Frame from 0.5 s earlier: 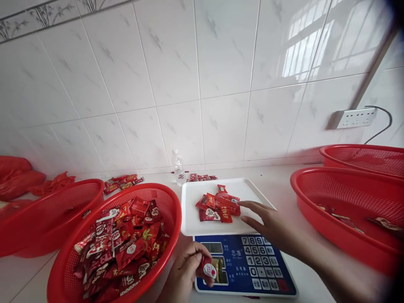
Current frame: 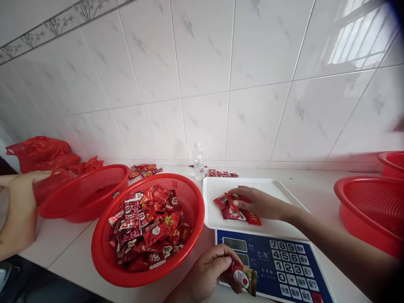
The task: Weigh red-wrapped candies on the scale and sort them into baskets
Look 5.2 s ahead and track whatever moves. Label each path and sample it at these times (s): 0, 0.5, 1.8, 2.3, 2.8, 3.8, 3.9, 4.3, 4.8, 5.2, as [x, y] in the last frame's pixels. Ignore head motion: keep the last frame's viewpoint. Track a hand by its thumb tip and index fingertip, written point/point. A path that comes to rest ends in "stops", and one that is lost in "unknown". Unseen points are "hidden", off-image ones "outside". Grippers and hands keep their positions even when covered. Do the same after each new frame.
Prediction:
red and gold candy packet: [243, 279] [244, 254] [306, 212] [295, 211] [287, 210] [267, 208] stops
bunch of red-wrapped candies: [236, 210] [244, 208] [257, 191] [167, 150] hidden hidden hidden hidden hidden hidden
bunch of red candies with a large red-yellow packet: hidden hidden hidden hidden hidden hidden hidden hidden [220, 194] [244, 206]
left hand: [232, 257]/[239, 265] [236, 246]/[241, 246] [265, 193]/[253, 194] [176, 147]/[169, 152] [116, 167]/[109, 167] [185, 213]/[181, 200] [186, 226]/[184, 206] [184, 203]/[185, 206] [228, 171]/[227, 171] [248, 219]/[238, 192]
right hand: [234, 202]/[227, 194] [254, 263]/[236, 223] [300, 215]/[290, 204] [297, 218]/[290, 207] [291, 218]/[289, 210] [286, 225]/[277, 213] stops

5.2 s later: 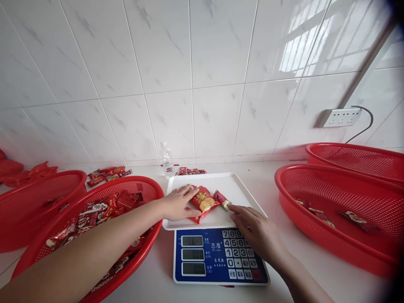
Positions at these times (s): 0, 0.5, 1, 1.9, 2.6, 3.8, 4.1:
bunch of red candies with a large red-yellow packet: [202, 203] [208, 205] [208, 205] [208, 205] [208, 205] [219, 202] [221, 203]
dark red candy with white label: hidden hidden hidden hidden [146, 196] [190, 201] [196, 199]
left hand: [203, 215]/[198, 189] [186, 191]/[186, 190] [149, 228]/[153, 213] [144, 219]/[148, 212] [155, 185]/[148, 181] [192, 209]/[194, 197] [203, 207]/[205, 190]
right hand: [235, 215]/[228, 207] [234, 214]/[227, 208] [233, 216]/[228, 209] [234, 215]/[227, 209] [235, 215]/[226, 208] [232, 219]/[235, 216] [238, 217]/[235, 208]

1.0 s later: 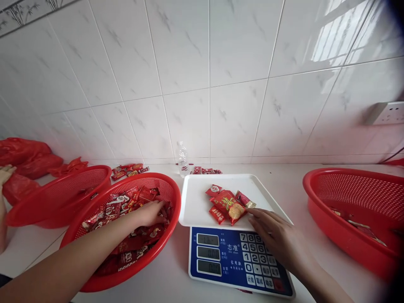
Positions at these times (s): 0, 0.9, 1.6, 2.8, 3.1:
bunch of red candies with a large red-yellow packet: [225, 205] [225, 205] [225, 205] [237, 203] [239, 204]
dark red candy with white label: hidden hidden [164, 191] [205, 199] [212, 198]
left hand: [166, 222]/[169, 208] [161, 213]/[165, 207] [173, 181]/[166, 177] [209, 208]/[210, 196] [220, 206]/[221, 190]
right hand: [253, 219]/[247, 211] [254, 217]/[246, 211] [255, 217]/[245, 210] [252, 222]/[255, 218] [258, 219]/[255, 210]

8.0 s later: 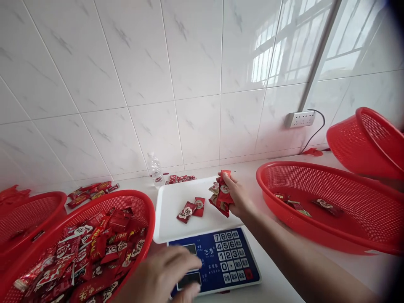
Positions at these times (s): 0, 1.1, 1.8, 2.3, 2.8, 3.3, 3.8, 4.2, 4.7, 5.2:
bunch of red candies with a large red-yellow packet: [222, 194] [213, 199] [207, 201] [210, 194] [214, 195] [209, 202] [213, 196] [213, 197] [211, 200] [216, 191]
dark red candy with white label: [186, 212] [200, 214] [197, 215] [197, 202] [195, 198] hidden hidden hidden hidden hidden
right hand: [222, 170]/[219, 174] [215, 179]/[214, 182] [209, 178]/[206, 181] [219, 171]/[217, 173] [222, 173]/[220, 174] [210, 178]/[209, 183] [217, 177]/[218, 179] [214, 178]/[215, 178] [206, 180]/[206, 181] [211, 173]/[212, 174]

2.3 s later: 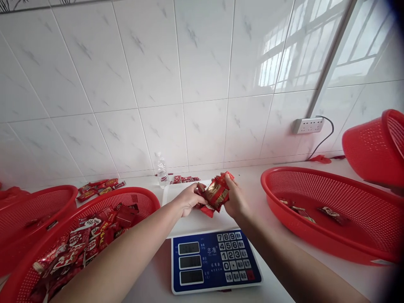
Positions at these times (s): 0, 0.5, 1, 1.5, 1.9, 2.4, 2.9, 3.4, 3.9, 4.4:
bunch of red candies with a large red-yellow packet: [215, 194] [218, 196] [214, 202] [218, 196] [218, 198] [216, 200] [221, 192] [300, 171] hidden hidden
long red candy packet: hidden hidden hidden hidden hidden hidden hidden [206, 194] [204, 200] [207, 207]
left hand: [210, 204]/[206, 190] [202, 200]/[201, 191] [212, 198]/[213, 189] [204, 184]/[205, 181] [223, 197]/[218, 193] [214, 202]/[203, 173] [216, 190]/[200, 169] [203, 201]/[206, 195] [201, 203]/[203, 202] [151, 203]/[150, 204]
right hand: [225, 173]/[222, 174] [227, 175]/[225, 176] [215, 179]/[215, 183] [222, 178]/[223, 180] [220, 179]/[220, 179] [212, 181]/[212, 181] [217, 174]/[218, 175] [303, 161]/[307, 156] [250, 189]/[248, 179] [211, 210]/[206, 201]

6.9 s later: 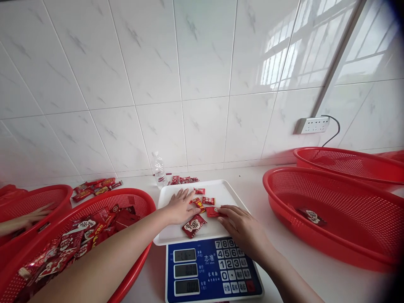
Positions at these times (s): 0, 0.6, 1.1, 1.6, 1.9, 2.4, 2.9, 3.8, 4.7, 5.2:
handful of small red candies: [197, 215] [197, 211] [194, 211] [194, 211] [194, 211] [194, 211] [194, 211] [207, 205] [183, 191] hidden
left hand: [203, 208]/[194, 191] [205, 206]/[197, 186] [139, 229]/[139, 227] [134, 252]/[128, 256] [120, 244]/[130, 238] [118, 252]/[136, 243] unknown
right hand: [221, 216]/[217, 212] [221, 217]/[216, 212] [221, 218]/[217, 212] [221, 218]/[218, 213] [222, 218]/[218, 213] [222, 218]/[218, 214] [222, 218]/[218, 214] [224, 216]/[217, 211] [224, 215]/[221, 204] [223, 217]/[222, 207]

